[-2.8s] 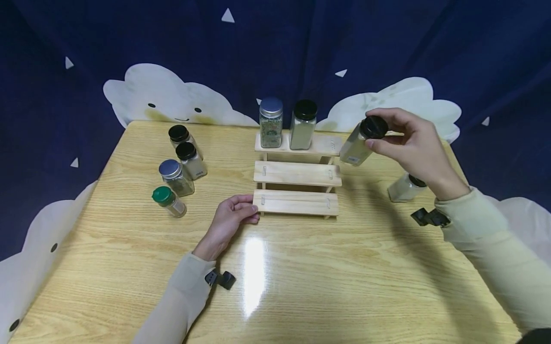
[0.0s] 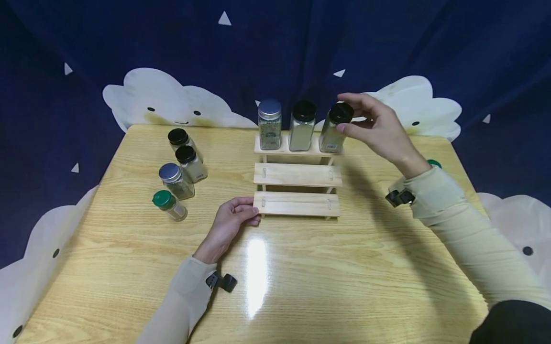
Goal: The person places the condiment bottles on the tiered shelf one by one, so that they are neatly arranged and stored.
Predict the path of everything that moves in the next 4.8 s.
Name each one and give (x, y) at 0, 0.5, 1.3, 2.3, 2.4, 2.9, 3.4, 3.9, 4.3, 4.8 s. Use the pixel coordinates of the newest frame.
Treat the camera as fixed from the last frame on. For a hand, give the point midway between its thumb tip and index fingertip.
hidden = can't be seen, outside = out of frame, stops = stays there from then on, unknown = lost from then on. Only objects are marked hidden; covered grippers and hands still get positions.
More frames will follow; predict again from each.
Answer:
small green-capped spice bottle: (432, 163) (432, 163) (432, 163) (432, 163) (432, 163) (430, 168) (432, 169) (447, 166) (462, 157) (470, 150)
right hand: (341, 112) (367, 114) (424, 141) (441, 165) (439, 166) (435, 167) (434, 167) (453, 159) (470, 148) (480, 138)

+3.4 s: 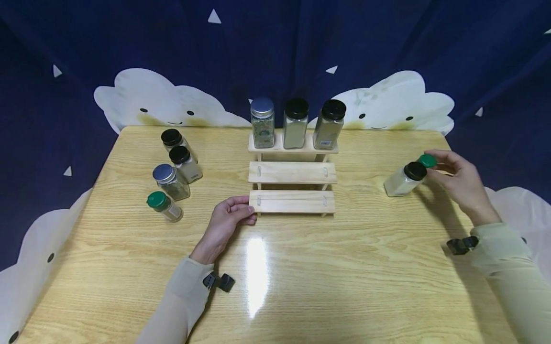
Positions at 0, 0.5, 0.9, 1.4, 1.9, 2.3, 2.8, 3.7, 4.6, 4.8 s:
small green-capped spice bottle: (424, 163) (438, 160) (451, 152) (457, 144) (436, 145) (413, 151) (391, 154) (359, 156) (339, 160) (336, 159)
right hand: (427, 162) (446, 153) (462, 142) (471, 131) (451, 130) (426, 138) (404, 142) (370, 145) (349, 148) (345, 148)

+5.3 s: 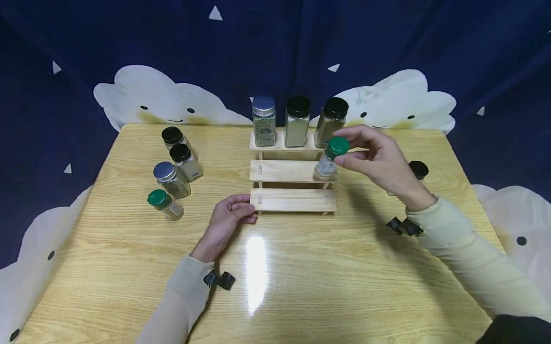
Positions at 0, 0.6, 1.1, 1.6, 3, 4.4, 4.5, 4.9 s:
small green-capped spice bottle: (331, 158) (316, 155) (307, 156) (299, 157) stops
right hand: (338, 147) (321, 145) (311, 145) (302, 146) (297, 149) (364, 139) (375, 139) (406, 142)

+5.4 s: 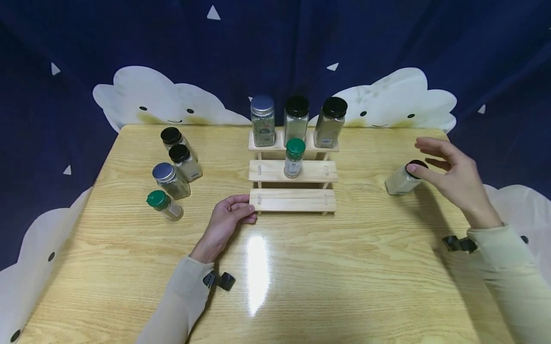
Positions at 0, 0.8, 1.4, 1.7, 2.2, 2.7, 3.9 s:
black-lidded jar of white powder: (405, 178) (406, 178) (406, 178) (406, 178) (402, 179) (394, 175) (365, 162)
right hand: (414, 153) (414, 167) (413, 172) (413, 172) (411, 171) (404, 165) (376, 151)

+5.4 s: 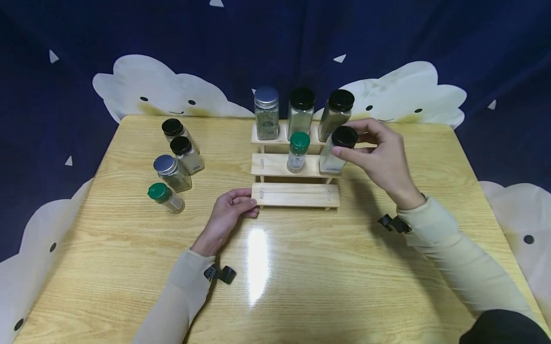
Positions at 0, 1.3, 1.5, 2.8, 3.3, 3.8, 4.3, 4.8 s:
left hand: (257, 197) (256, 198) (257, 198) (257, 198) (257, 198) (255, 202) (223, 213) (138, 196)
right hand: (342, 138) (337, 142) (337, 141) (340, 190) stops

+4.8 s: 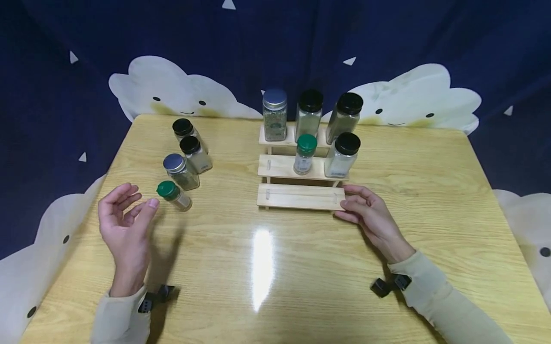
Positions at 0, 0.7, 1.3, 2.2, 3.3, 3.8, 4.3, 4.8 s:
small green-capped spice bottle: (174, 196) (174, 196) (174, 197) (193, 193) (254, 160) (268, 152) stops
left hand: (147, 193) (177, 196) (178, 200) (198, 195) (256, 162) (271, 152) stops

